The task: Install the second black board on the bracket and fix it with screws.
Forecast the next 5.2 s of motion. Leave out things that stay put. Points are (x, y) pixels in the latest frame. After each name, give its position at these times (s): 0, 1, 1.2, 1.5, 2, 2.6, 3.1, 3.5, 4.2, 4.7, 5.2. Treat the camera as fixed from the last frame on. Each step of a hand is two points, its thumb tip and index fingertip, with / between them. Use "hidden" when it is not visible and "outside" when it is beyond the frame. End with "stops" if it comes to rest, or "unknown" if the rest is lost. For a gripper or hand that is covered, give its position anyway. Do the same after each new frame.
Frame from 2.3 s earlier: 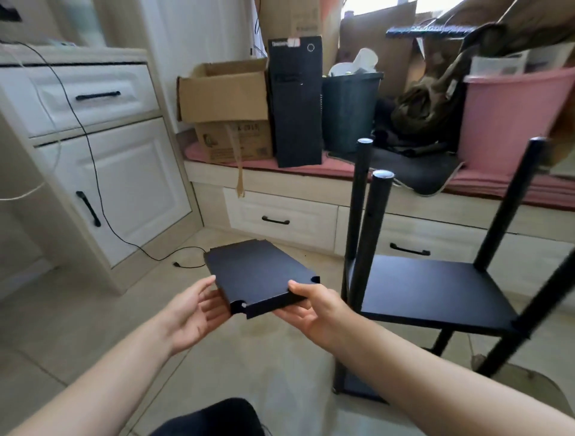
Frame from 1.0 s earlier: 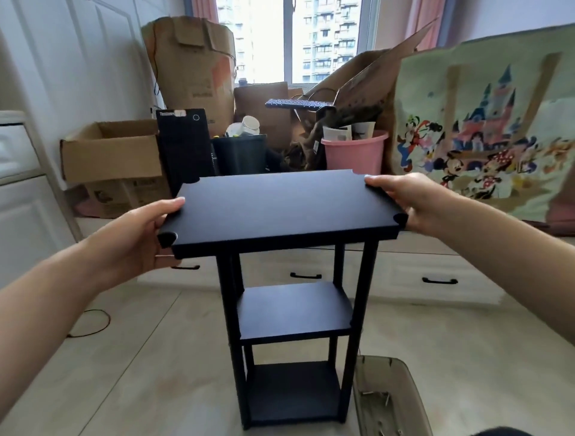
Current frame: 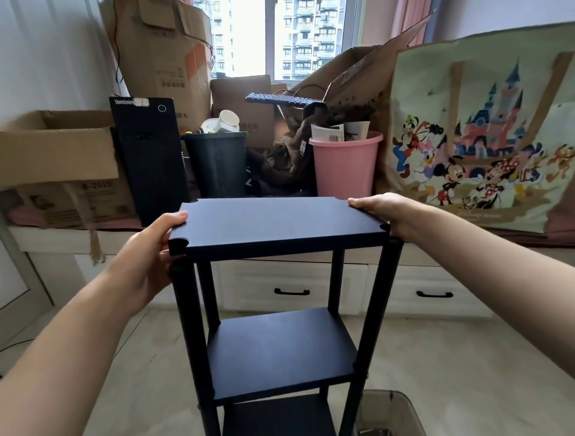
left hand: (190, 212)/(191, 227) (200, 218)/(210, 235) (203, 226)/(210, 249) (202, 227)/(210, 239) (202, 228)/(207, 241) (203, 226)/(211, 237) (200, 228)/(208, 238) (202, 230)/(210, 239) (201, 229)/(209, 239) (201, 233)/(212, 243) (178, 208)/(189, 230)

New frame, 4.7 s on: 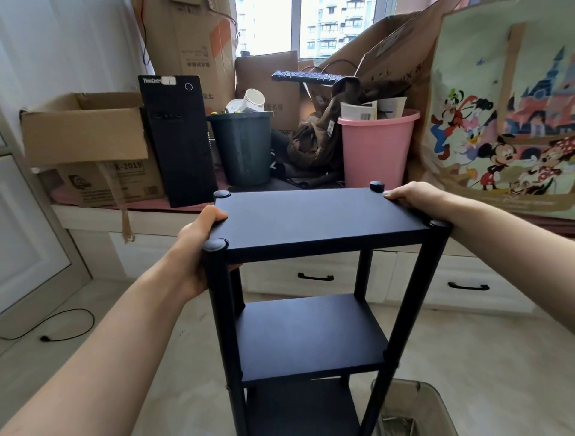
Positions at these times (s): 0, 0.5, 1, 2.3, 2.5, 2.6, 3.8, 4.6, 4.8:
black shelf board with notched corners: (313, 218) (313, 218) (314, 219) (313, 221) (312, 222) (312, 222) (309, 245) (294, 244) (304, 245)
black four-post shelf rack: (310, 336) (310, 336) (310, 336) (310, 336) (310, 336) (310, 336) (308, 339) (297, 357) (308, 363)
left hand: (231, 211)/(242, 223) (208, 187)/(219, 209) (229, 189)/(225, 209) (231, 209)/(235, 222) (229, 206)/(233, 221) (228, 207)/(235, 222) (235, 234)/(248, 245) (265, 261)/(268, 259) (300, 274)/(307, 265)
right hand: (381, 196)/(381, 203) (384, 195)/(377, 199) (383, 195)/(376, 199) (383, 197)/(376, 201) (383, 196)/(376, 198) (383, 198)/(377, 202) (394, 217)/(391, 228) (320, 286)/(325, 253) (349, 276)/(341, 254)

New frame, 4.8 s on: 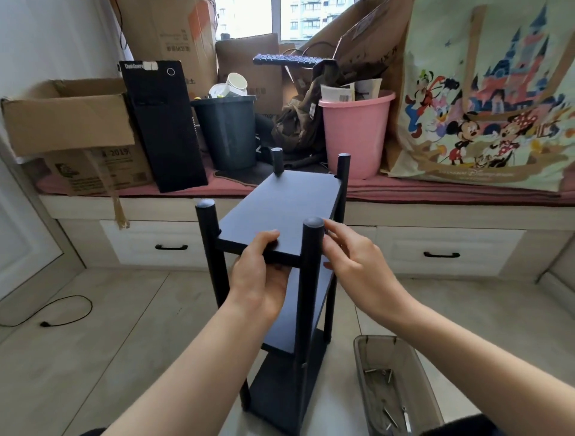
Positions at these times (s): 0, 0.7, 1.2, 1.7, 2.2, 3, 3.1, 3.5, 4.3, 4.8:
black shelf board with notched corners: (284, 209) (297, 212) (298, 214) (301, 216) (306, 223) (315, 228) (314, 228) (321, 230) (323, 228) (320, 225)
black four-post shelf rack: (292, 310) (297, 325) (315, 331) stops
translucent gray plastic bin: (394, 388) (394, 388) (394, 388) (394, 388) (394, 388) outside outside stops
left hand: (281, 234)/(288, 227) (320, 261)/(325, 245) (320, 262)/(327, 250) (325, 266)/(325, 252) (331, 268)/(337, 263) (347, 271)/(353, 267) (344, 271)/(352, 266) (351, 273)/(355, 269) (351, 274)/(356, 264) (361, 270)/(358, 256)
right hand: (321, 231)/(316, 216) (341, 251)/(327, 256) (356, 228)/(325, 236) (372, 263)/(360, 258) (378, 391)/(386, 404) outside outside (358, 426)/(359, 422) (351, 414)/(346, 417) (372, 370)/(365, 374)

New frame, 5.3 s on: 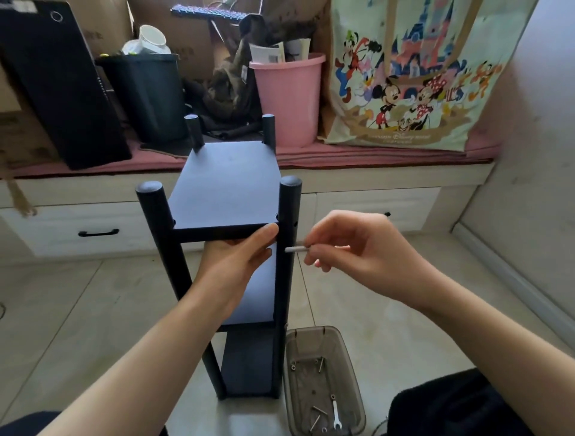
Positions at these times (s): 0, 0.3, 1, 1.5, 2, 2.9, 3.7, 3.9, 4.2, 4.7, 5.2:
black shelf board with notched corners: (229, 184) (229, 183) (229, 183) (226, 184) (227, 184) (222, 183) (221, 181) (220, 182) (223, 182) (219, 182) (217, 180)
silver screw: (297, 249) (309, 230) (304, 227) (298, 227) (295, 225) (288, 228) (284, 226) stops
left hand: (280, 223)/(272, 213) (273, 226)/(272, 214) (273, 227)/(273, 215) (275, 224)/(279, 214) (273, 225)/(279, 215) (232, 213)/(232, 214) (224, 209)/(229, 207) (224, 212)/(226, 213) (223, 212)/(231, 206) (198, 224)/(226, 238) (161, 172)/(176, 195)
right hand: (312, 252)/(310, 247) (320, 242)/(320, 236) (312, 236)/(310, 232) (304, 229)/(301, 227) (300, 224)/(297, 211) (292, 227)/(271, 208) (289, 227)/(273, 198) (289, 227)/(269, 201) (290, 230)/(271, 206) (286, 227)/(267, 209) (284, 225)/(266, 212)

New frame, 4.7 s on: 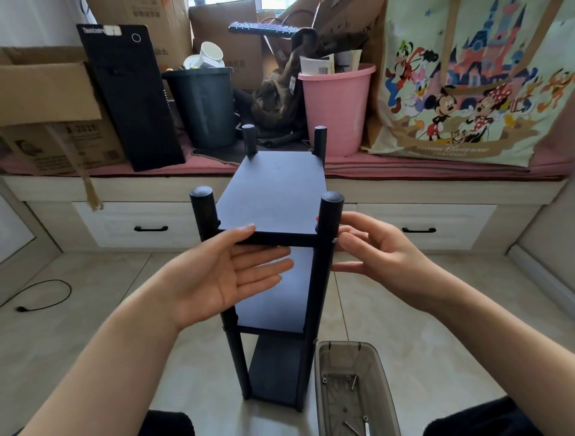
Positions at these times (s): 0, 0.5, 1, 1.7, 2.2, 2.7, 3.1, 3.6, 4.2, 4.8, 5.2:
left hand: (256, 231)/(277, 245) (219, 178)/(230, 200) (253, 176)/(259, 188) (253, 179)/(259, 189) (253, 179)/(259, 190) (253, 179)/(257, 190) (253, 176)/(258, 188) (252, 179)/(256, 189) stops
right hand: (340, 239)/(319, 220) (337, 237)/(319, 223) (342, 239)/(321, 220) (339, 241)/(345, 248) (345, 250)/(346, 247) (345, 252)/(344, 243) (344, 253)/(345, 245) (345, 252)/(345, 241) (339, 255)/(343, 249) stops

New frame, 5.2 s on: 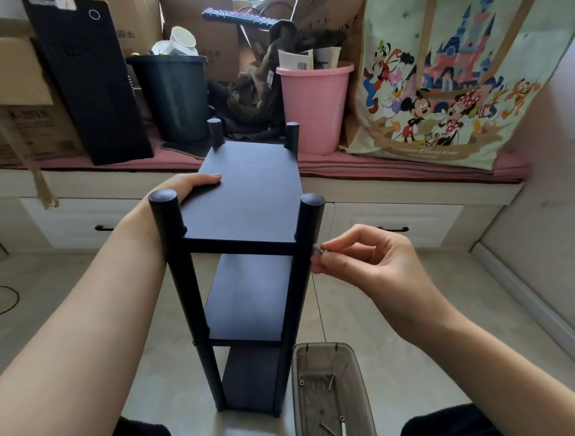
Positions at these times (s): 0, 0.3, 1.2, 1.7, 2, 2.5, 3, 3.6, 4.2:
black shelf board with notched corners: (248, 190) (249, 191) (248, 186) (250, 187) (248, 187) (244, 186) (226, 182) (225, 179) (229, 190)
black four-post shelf rack: (249, 298) (249, 298) (249, 298) (249, 298) (249, 298) (243, 298) (231, 293) (232, 291) (241, 278)
left hand: (224, 178)/(228, 191) (225, 177)/(227, 192) (224, 175)/(229, 186) (225, 173)/(229, 186) (226, 175)/(230, 188) (164, 163)/(179, 176) (195, 229)/(198, 213) (252, 249)/(238, 211) (253, 249)/(240, 219)
right hand: (321, 260)/(326, 255) (319, 259)/(322, 252) (319, 252)/(321, 252) (313, 246)/(321, 250) (310, 246)/(299, 195) (297, 246)/(281, 214) (244, 250)/(240, 216) (248, 217)/(239, 212) (315, 320)/(309, 323)

